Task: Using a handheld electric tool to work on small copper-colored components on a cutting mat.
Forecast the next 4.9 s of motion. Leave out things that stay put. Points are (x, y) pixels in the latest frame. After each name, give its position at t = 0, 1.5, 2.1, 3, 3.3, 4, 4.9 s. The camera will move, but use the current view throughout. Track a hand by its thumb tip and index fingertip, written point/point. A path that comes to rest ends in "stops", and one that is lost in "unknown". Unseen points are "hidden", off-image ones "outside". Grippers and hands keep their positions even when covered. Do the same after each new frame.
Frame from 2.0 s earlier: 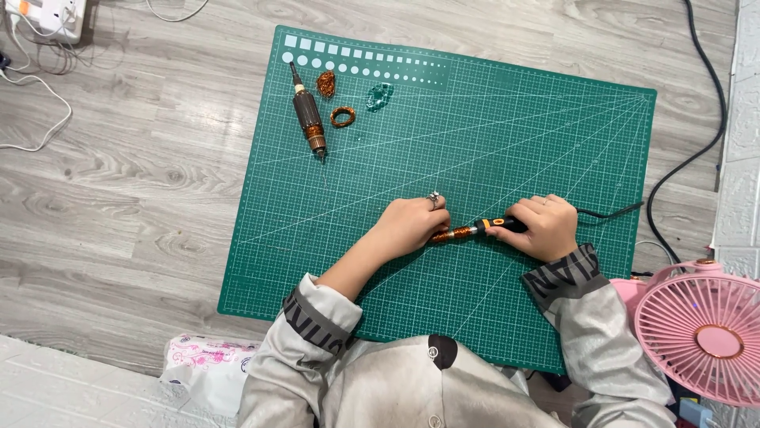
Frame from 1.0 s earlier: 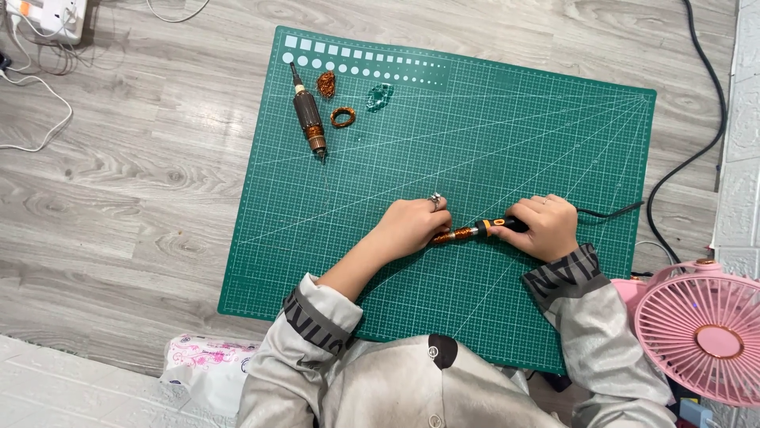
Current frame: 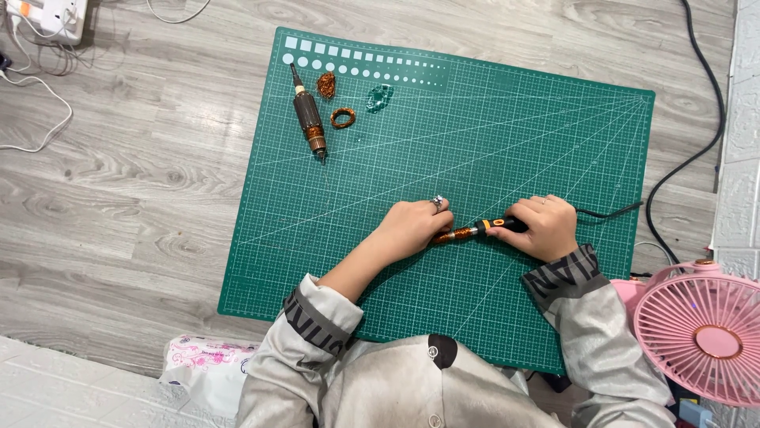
black and orange soldering iron wrapped with copper wire: (484, 225) (485, 225) (485, 226) (484, 208) (489, 204) (499, 198) (503, 199)
left hand: (449, 226)/(443, 222) (450, 225)/(442, 221) (450, 224)/(443, 220) (444, 202)/(438, 201) (445, 207)/(447, 196) (451, 206)/(461, 188) (450, 201)/(449, 200)
right hand: (489, 228)/(512, 218) (488, 226)/(512, 217) (486, 233)/(511, 216) (484, 215)/(514, 205) (487, 212)/(518, 203) (493, 206)/(524, 200) (496, 205)/(526, 200)

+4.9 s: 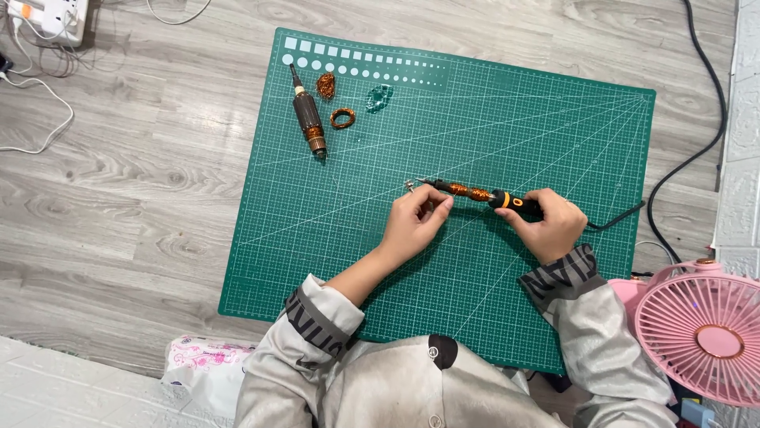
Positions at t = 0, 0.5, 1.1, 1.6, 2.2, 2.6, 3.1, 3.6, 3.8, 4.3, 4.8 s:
black and orange soldering iron wrapped with copper wire: (503, 200) (504, 201) (508, 202) (509, 206) (508, 211) (507, 215) (505, 217) (500, 218) (502, 222) (504, 227) (507, 225)
left hand: (450, 202)/(449, 201) (452, 203)/(447, 209) (452, 203)/(450, 216) (458, 209)/(459, 195) (463, 215)/(463, 197) (465, 218)/(463, 202) (463, 215)/(458, 208) (469, 219)/(468, 204) (474, 225)/(471, 212) (477, 231)/(470, 220) (477, 227)/(474, 214)
right hand: (497, 206)/(526, 200) (497, 207)/(527, 201) (499, 209)/(527, 202) (500, 215)/(525, 205) (496, 214)/(512, 201) (495, 221)/(511, 203) (495, 229)/(503, 208) (473, 225)/(481, 207) (481, 221)/(471, 212) (487, 227)/(475, 223) (495, 219)/(478, 215)

